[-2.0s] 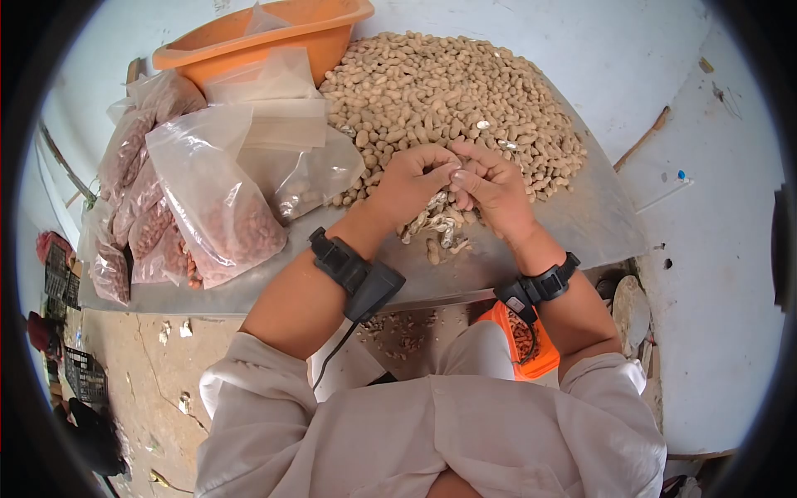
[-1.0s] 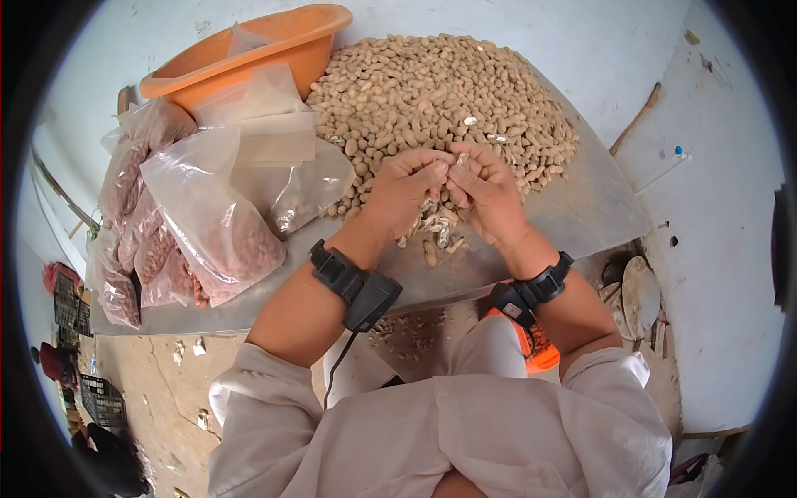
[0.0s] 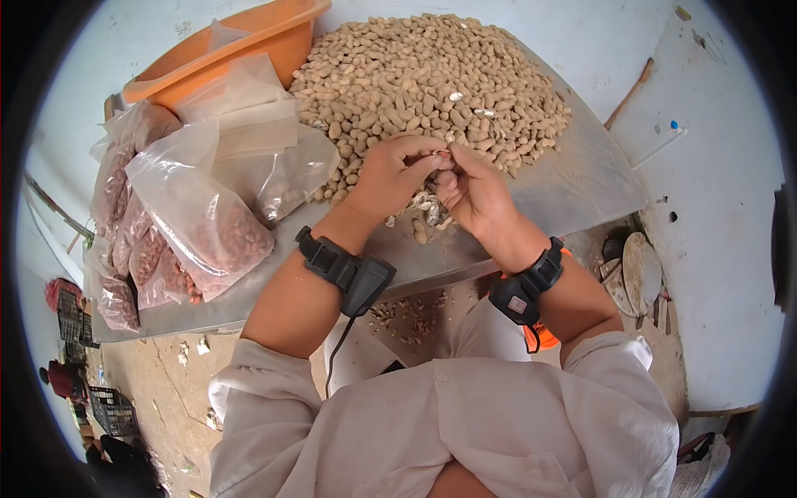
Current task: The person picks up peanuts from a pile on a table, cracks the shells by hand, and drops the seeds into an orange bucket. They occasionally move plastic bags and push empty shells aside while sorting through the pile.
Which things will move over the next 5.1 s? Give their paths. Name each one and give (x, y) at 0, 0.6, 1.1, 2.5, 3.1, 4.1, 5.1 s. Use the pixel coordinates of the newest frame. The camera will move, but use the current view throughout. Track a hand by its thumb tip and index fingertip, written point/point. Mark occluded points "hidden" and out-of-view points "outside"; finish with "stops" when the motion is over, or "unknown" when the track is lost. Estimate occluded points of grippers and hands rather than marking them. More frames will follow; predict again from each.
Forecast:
peanut pod: hidden hidden hidden (448, 168) (450, 160) (453, 166) (466, 172)
left hand: (438, 162)/(444, 151) (437, 159)/(441, 147) (432, 162)/(438, 148) (440, 168)/(444, 159) (450, 166)/(452, 161) (453, 163)/(463, 171) (459, 179)/(463, 165)
right hand: (454, 148)/(449, 152) (449, 150)/(445, 152) (446, 154)/(436, 153) (458, 182)/(450, 171) (457, 169)/(449, 154) (450, 181)/(446, 158) (471, 159)/(459, 152)

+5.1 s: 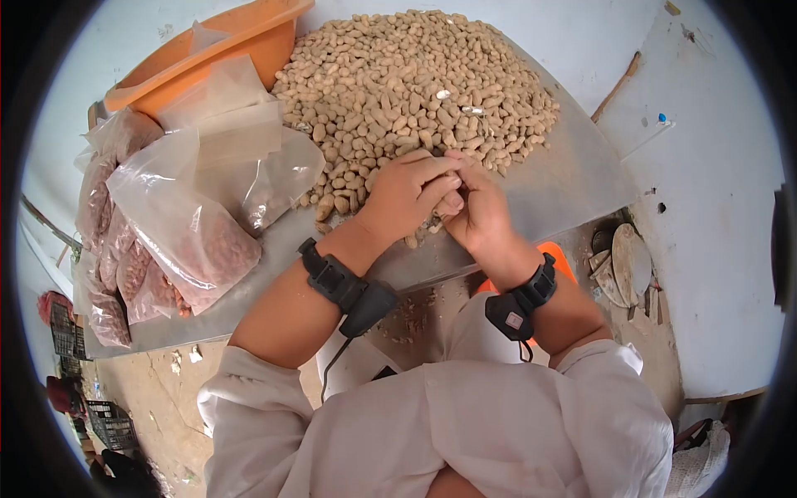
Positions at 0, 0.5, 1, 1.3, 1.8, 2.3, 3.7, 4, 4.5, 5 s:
peanut pod: hidden hidden hidden (484, 180) (473, 173) (438, 160) hidden hidden hidden hidden
peanut pod: hidden hidden hidden hidden hidden hidden hidden (480, 173) (480, 156) (443, 158)
left hand: (449, 182)/(453, 167) (435, 174)/(436, 165) (432, 169)/(434, 156) (433, 169)/(435, 155) (448, 181)/(452, 163) (435, 165)/(439, 152) (428, 177)/(435, 175) (432, 173)/(438, 177) (442, 178)/(442, 160) (436, 165)/(438, 151)
right hand: (460, 160)/(448, 153) (482, 180)/(473, 171) (485, 193)/(480, 181) (486, 191)/(488, 180) (480, 176)/(472, 175) (444, 167)/(437, 164) (469, 162)/(459, 165) (490, 172)/(488, 170) (483, 148)/(480, 159) (454, 154)/(450, 163)

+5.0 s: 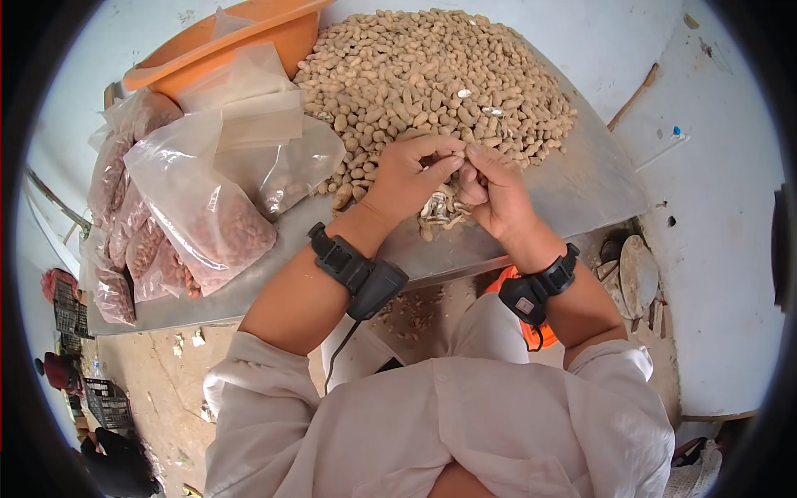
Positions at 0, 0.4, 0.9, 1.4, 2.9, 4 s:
peanut pod: hidden hidden hidden hidden (491, 152) (457, 156)
right hand: (474, 151)/(470, 160) (468, 155)/(457, 149) (460, 164)/(458, 169) (473, 149)/(466, 160) (500, 159)/(497, 148) (461, 164)/(457, 161)

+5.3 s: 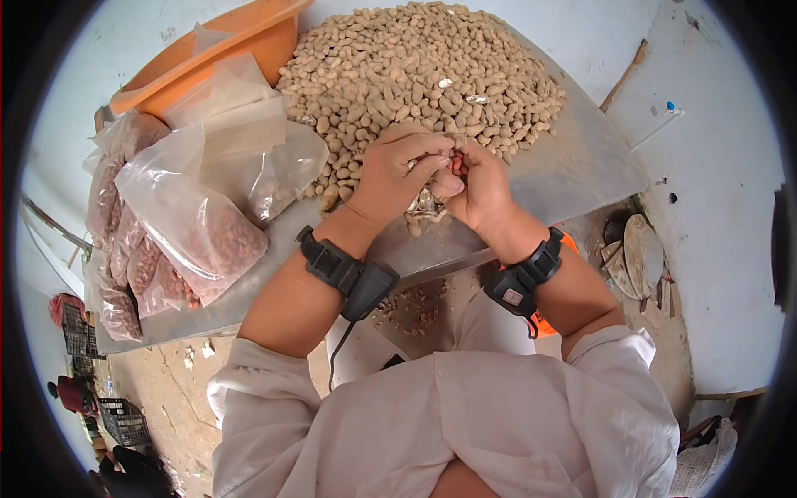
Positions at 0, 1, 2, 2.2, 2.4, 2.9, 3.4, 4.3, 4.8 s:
peanut pod: hidden (476, 127) (441, 144) (439, 147) (441, 145) (434, 128) (439, 134) (427, 136) hidden
handful of red peanut kernels: (458, 163) hidden hidden hidden hidden hidden (451, 164) (464, 169) (481, 162)
left hand: (440, 157)/(444, 143) (442, 161)/(443, 153) (441, 157)/(445, 144) (440, 162)/(443, 153) (442, 155)/(445, 149) (428, 141)/(434, 131) (430, 145)/(434, 129) (425, 139)/(430, 134) (433, 174)/(436, 175)
right hand: (459, 133)/(446, 149) (482, 135)/(483, 126) (447, 138)/(442, 135) (447, 143)/(443, 142) (447, 139)/(444, 143) (451, 131)/(439, 133) (454, 137)/(442, 137) (497, 142)/(454, 133) (521, 136)/(475, 121)

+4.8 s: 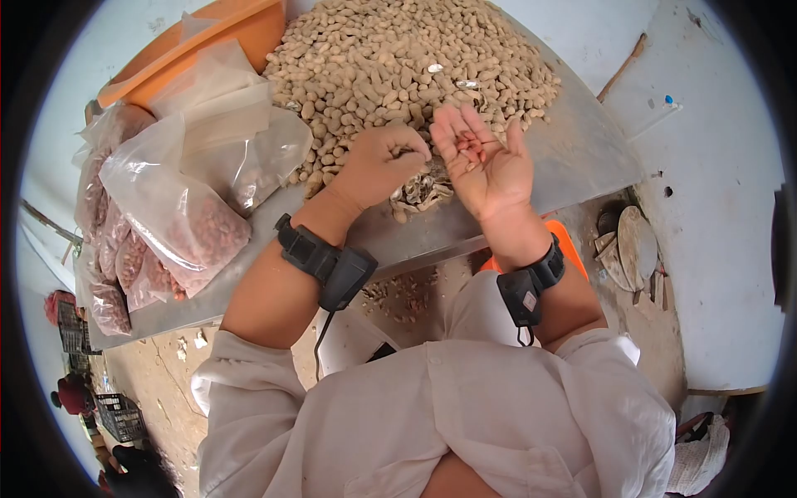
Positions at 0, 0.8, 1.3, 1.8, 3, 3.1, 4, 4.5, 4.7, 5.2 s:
left hand: (420, 159)/(423, 160) (437, 185)/(440, 184) (424, 178)/(426, 176) (426, 171)/(429, 163) (419, 136)/(419, 113) (419, 134)/(423, 112) (409, 126)/(413, 117) (416, 136)/(418, 129) (412, 138)/(418, 130) (411, 131)/(416, 133)
right hand: (513, 120)/(464, 105) (188, 45)/(185, 56) (99, 174)/(109, 177) (249, 45)/(254, 56) (440, 119)/(434, 109) (433, 119)/(427, 108) (430, 109)/(414, 98) (405, 115)/(395, 104) (393, 112)/(398, 124) (394, 106)/(401, 123)

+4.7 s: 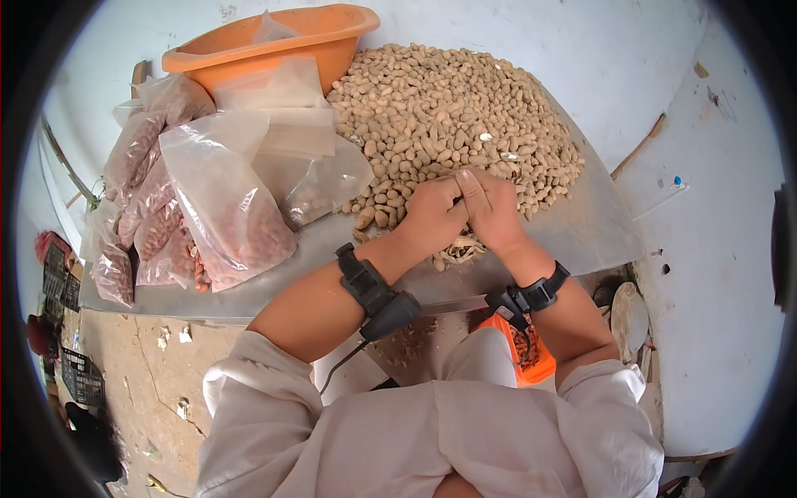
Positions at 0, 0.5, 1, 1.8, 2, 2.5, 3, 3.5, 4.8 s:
peanut pod: hidden hidden (461, 160) (463, 181) (464, 181) (471, 181) (467, 175) (455, 176) hidden
left hand: (467, 198)/(472, 192) (470, 193)/(471, 194) (460, 165)/(470, 181) (465, 182)/(471, 186) (465, 185)/(474, 188) (467, 178)/(478, 186) (458, 168)/(473, 180) (444, 164)/(458, 171) (454, 170)/(464, 173)
right hand: (461, 174)/(458, 184) (462, 168)/(461, 184) (470, 168)/(455, 151) (462, 184)/(452, 171) (463, 185)/(453, 170) (471, 191)/(461, 171) (480, 182)/(473, 172) (460, 190)/(457, 171) (482, 226)/(482, 221)

